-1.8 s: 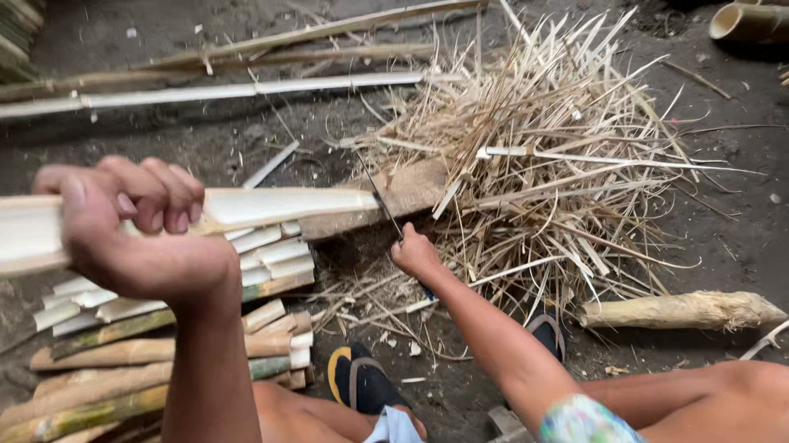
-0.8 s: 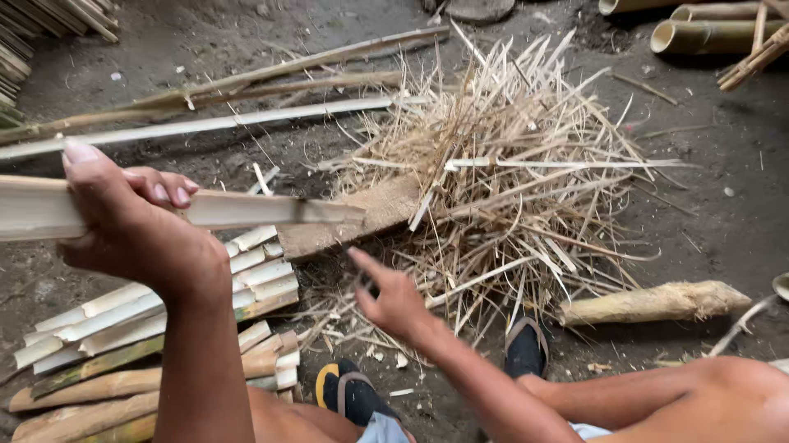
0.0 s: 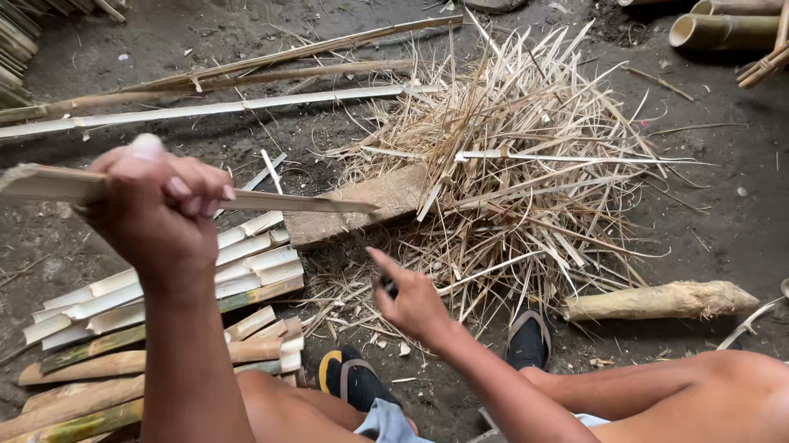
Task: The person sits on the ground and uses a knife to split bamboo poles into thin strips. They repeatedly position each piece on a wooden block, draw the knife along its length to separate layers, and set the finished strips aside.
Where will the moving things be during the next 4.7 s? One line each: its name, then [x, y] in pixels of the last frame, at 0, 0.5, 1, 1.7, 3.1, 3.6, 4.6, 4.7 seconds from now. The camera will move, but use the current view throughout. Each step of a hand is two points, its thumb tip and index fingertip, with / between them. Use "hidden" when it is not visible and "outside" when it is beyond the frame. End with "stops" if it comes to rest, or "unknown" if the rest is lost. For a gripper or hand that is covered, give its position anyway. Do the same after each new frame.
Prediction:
long knife with dark handle: [374, 268] [382, 228] [384, 223] [347, 219] [374, 231] [389, 226] [392, 215] [387, 210]
tan split bamboo slat: [234, 199] [215, 188] [207, 192] [197, 173] [164, 178] [176, 157] [176, 170] [171, 160]
left hand: [142, 143]/[171, 200] [83, 145]/[118, 199] [46, 132]/[99, 175] [148, 127]/[146, 147] [88, 126]/[106, 151] [114, 95]/[131, 117] [82, 98]/[91, 117] [82, 104]/[89, 119]
right hand: [383, 288]/[373, 248] [390, 264]/[388, 235] [391, 259]/[392, 230] [372, 272]/[363, 235] [388, 264]/[381, 234] [405, 259]/[401, 233] [408, 244]/[406, 221] [411, 250]/[411, 229]

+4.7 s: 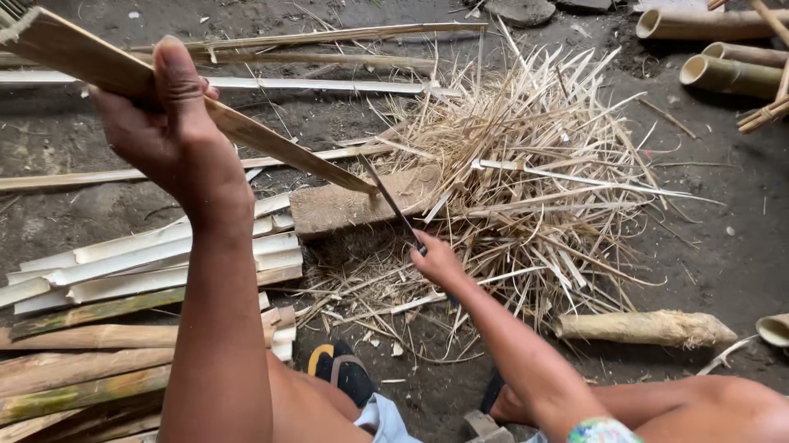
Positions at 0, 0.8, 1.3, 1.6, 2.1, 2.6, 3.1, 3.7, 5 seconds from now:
long knife with dark handle: [398, 214] [262, 287] [230, 319] [262, 291] [304, 284] [328, 268] [381, 244] [382, 245] [361, 251]
tan split bamboo slat: [240, 128] [61, 297] [104, 373] [105, 366] stops
green-backed split bamboo slat: [154, 300] [154, 300] [154, 300] [149, 296] [163, 284] [150, 242] [259, 108] [314, 204] [332, 212]
left hand: [171, 63]/[167, 79] [126, 303]/[114, 308] [132, 357]/[140, 367] [157, 297]/[167, 298] [186, 280]/[174, 293] [179, 233]/[171, 231] [298, 113]/[297, 113] [251, 99]/[281, 126] [247, 161]/[262, 166]
right hand: [417, 255]/[418, 235] [289, 315]/[290, 307] [268, 343]/[263, 323] [295, 320]/[292, 301] [331, 318]/[329, 295] [346, 316]/[347, 288] [394, 290]/[398, 262] [382, 278]/[390, 267] [390, 304]/[390, 287]

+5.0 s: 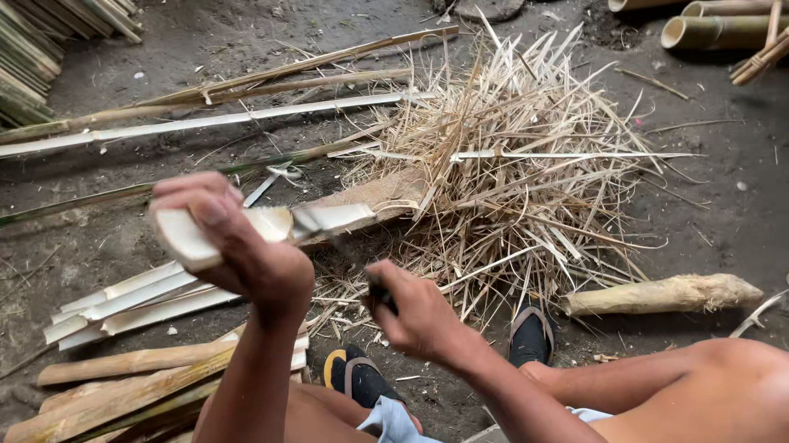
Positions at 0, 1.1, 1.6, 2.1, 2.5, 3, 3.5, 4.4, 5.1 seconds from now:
long knife with dark handle: [345, 256] [333, 244] [348, 246] [362, 242] [355, 234] [385, 230] [342, 245] [358, 218] [393, 233]
green-backed split bamboo slat: [284, 224] [262, 209] [246, 214] [228, 216] [233, 210] [241, 205] [310, 228] [255, 219] [240, 210]
left hand: [205, 193]/[225, 194] [148, 183]/[178, 193] [117, 195]/[146, 192] [98, 205]/[140, 225] [95, 196]/[148, 214] [116, 169]/[156, 183] [239, 231]/[246, 248] [130, 207]/[149, 227] [77, 217]/[143, 195]
right hand: [377, 301]/[376, 286] [366, 277]/[368, 268] [373, 280]/[377, 273] [382, 270]/[382, 262] [372, 258]/[377, 258] [404, 274]/[413, 258] [364, 280]/[371, 272] [380, 267]/[383, 254] [404, 282]/[410, 267]

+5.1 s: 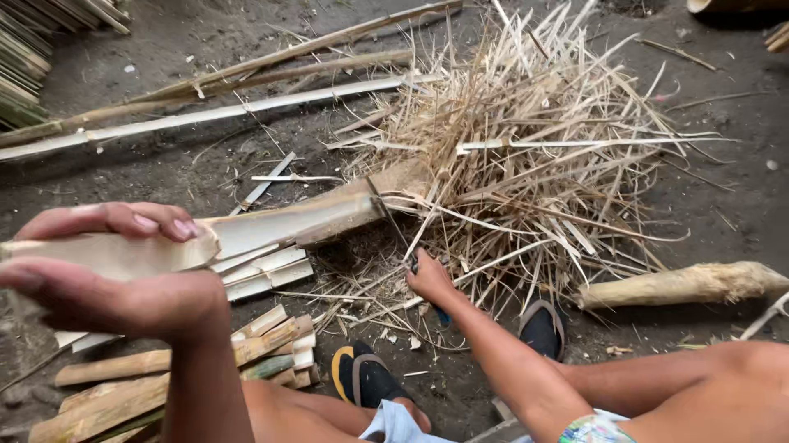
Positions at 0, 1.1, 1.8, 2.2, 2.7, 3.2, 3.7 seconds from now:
long knife with dark handle: [397, 229] [349, 221] [385, 224] [260, 244] [346, 235] [384, 241] [401, 254]
green-backed split bamboo slat: [222, 240] [192, 247] [152, 252] [189, 259] [146, 280] [187, 288] [213, 275]
left hand: [37, 268]/[116, 229] [50, 220]/[116, 269] outside/[54, 284] [60, 245]/[105, 268] outside/[38, 298] [66, 261]/[100, 275] [108, 244]/[130, 243]
right hand: [409, 279]/[416, 264] [382, 274]/[369, 236] [403, 259]/[388, 228] [342, 302]/[309, 258] [370, 277]/[355, 240] [404, 278]/[397, 246] [408, 284]/[413, 260]

